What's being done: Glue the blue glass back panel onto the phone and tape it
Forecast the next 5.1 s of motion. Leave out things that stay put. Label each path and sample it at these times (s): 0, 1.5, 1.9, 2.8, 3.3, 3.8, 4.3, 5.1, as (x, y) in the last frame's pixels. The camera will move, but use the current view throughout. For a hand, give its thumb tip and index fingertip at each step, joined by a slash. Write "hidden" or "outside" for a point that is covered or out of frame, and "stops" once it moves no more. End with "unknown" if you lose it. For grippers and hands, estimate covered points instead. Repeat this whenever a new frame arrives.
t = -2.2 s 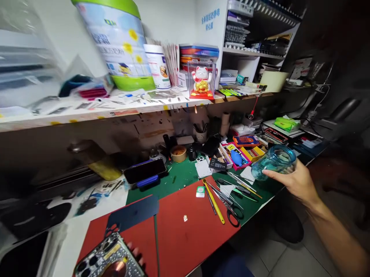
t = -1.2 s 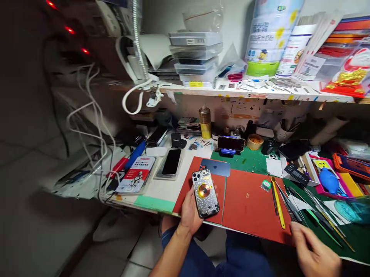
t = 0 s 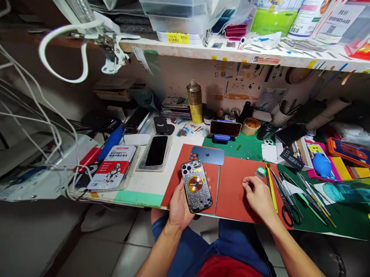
phone with exposed back: (197, 186) (195, 185) (195, 186) (190, 187) (190, 186) (200, 198) (207, 205) (213, 209)
blue glass back panel: (207, 155) (207, 155) (207, 155) (203, 156) (205, 157) (234, 194) (213, 210) (210, 210)
left hand: (185, 180)/(193, 170) (184, 180)/(192, 170) (184, 180)/(192, 170) (175, 183)/(187, 172) (175, 183)/(186, 172) (184, 196)/(195, 181) (199, 212)/(206, 193) (205, 210)/(207, 194)
right hand: (240, 181)/(242, 182) (254, 147)/(257, 143) (242, 152)/(245, 151) (212, 157)/(215, 150) (211, 165)/(216, 154) (234, 209)/(243, 186) (210, 225)/(225, 197) (207, 226)/(223, 197)

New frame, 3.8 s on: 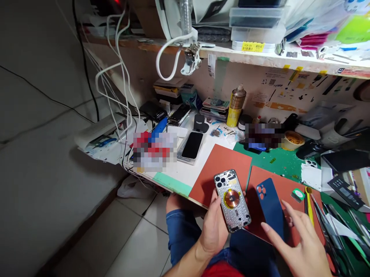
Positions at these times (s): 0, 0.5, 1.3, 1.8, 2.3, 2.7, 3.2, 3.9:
phone with exposed back: (232, 200) (239, 209) (245, 215) (246, 214) (246, 215) (253, 229) (255, 234) (259, 236)
blue glass back panel: (271, 208) (252, 217) (247, 216) (248, 214) (248, 214) (256, 229) (259, 234) (262, 237)
left hand: (219, 193)/(228, 181) (233, 214)/(237, 197) (236, 213)/(237, 198) (237, 213)/(238, 199) (236, 211)/(241, 201) (244, 219)/(244, 203) (246, 222)/(246, 205) (254, 226)/(252, 206)
right hand: (267, 224)/(279, 203) (242, 231)/(261, 208) (239, 231)/(259, 207) (240, 230)/(260, 205) (241, 231)/(262, 206) (258, 211)/(257, 197) (258, 206)/(252, 204) (258, 206)/(253, 203)

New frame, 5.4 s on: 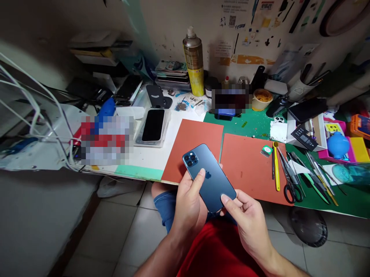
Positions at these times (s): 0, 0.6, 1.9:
phone with exposed back: (209, 178) (210, 176) (211, 169)
blue glass back panel: (209, 178) (210, 176) (211, 169)
left hand: (207, 166)/(208, 160) (208, 165)/(208, 161) (210, 159)/(209, 160)
right hand: (223, 196)/(220, 204) (219, 198)/(219, 196) (216, 193)/(217, 180)

